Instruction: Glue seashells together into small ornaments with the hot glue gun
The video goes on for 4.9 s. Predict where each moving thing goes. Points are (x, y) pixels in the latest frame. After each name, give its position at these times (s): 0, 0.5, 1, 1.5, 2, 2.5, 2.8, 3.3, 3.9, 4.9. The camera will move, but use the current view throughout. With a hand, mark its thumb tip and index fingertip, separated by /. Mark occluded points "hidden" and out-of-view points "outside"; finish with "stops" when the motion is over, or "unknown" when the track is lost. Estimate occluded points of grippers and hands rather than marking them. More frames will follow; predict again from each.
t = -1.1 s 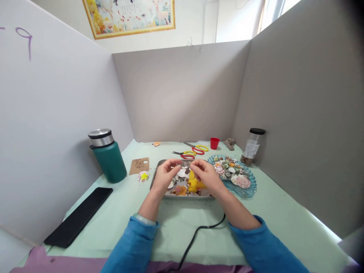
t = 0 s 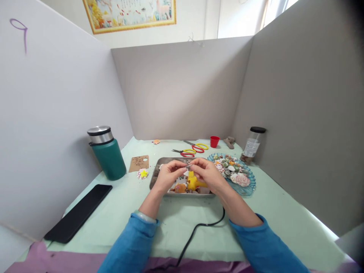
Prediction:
left hand: (188, 170)/(186, 167) (188, 170)/(187, 168) (188, 171)/(187, 167) (188, 169)/(185, 166) (187, 169)/(186, 166) (183, 166)/(182, 163) (184, 167)/(182, 161) (183, 166)/(184, 165) stops

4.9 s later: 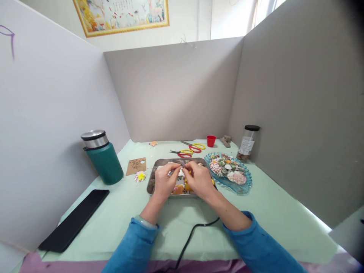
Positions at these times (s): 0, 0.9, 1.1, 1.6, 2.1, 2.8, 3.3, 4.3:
right hand: (184, 170)/(184, 169) (183, 170)/(182, 170) (184, 169)/(182, 170) (182, 169)/(179, 169) (182, 168)/(180, 169) (181, 168)/(178, 169) (182, 167)/(180, 169) (189, 171)/(192, 173)

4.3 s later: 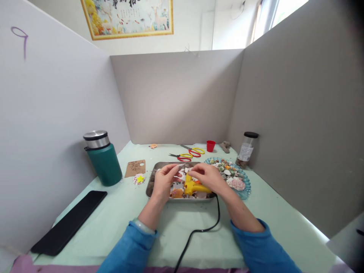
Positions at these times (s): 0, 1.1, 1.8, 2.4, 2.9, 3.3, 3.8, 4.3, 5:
yellow hot glue gun: (192, 186) (194, 176) stops
left hand: (178, 167)/(178, 166) (173, 164)/(172, 164) stops
right hand: (189, 175)/(192, 177) (189, 182)/(188, 178) (189, 181)/(189, 180) (189, 182)/(191, 183) (189, 183)/(190, 183) (190, 183)/(191, 184) (190, 183)/(192, 185) stops

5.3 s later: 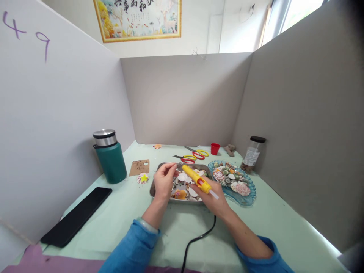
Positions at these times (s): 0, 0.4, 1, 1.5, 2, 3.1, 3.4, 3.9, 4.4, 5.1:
yellow hot glue gun: (198, 179) (198, 180) (198, 179) (198, 179) (198, 180) (198, 179) (198, 179) (196, 181) (203, 175) (187, 188)
right hand: (193, 185)/(196, 187) (193, 186)/(197, 188) (193, 186)/(197, 188) (193, 185)/(198, 189) (193, 186)/(197, 189) (193, 185)/(194, 184) (194, 185)/(195, 184) (192, 186)/(194, 187) (198, 182)/(201, 184) (183, 172)/(181, 172)

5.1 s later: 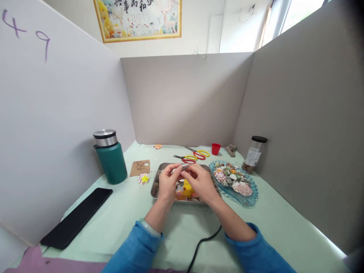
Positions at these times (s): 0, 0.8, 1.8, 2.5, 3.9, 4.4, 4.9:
right hand: (184, 172)/(183, 173) (187, 173)/(190, 175) (192, 171)/(190, 172) (190, 173)/(190, 174) (191, 176)/(190, 177) (191, 175)/(189, 175) (193, 172)/(190, 173)

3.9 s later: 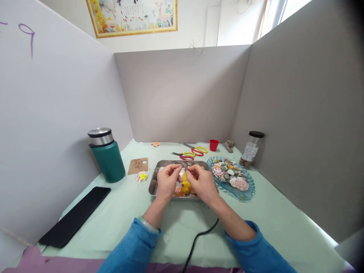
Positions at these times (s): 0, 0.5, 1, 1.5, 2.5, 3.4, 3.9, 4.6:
right hand: (188, 172)/(187, 174) (188, 172)/(186, 172) (189, 168)/(187, 170) (193, 167)/(190, 169) (191, 168)/(190, 170) (191, 167)/(190, 169) (189, 169)/(187, 171) (192, 168)/(186, 166)

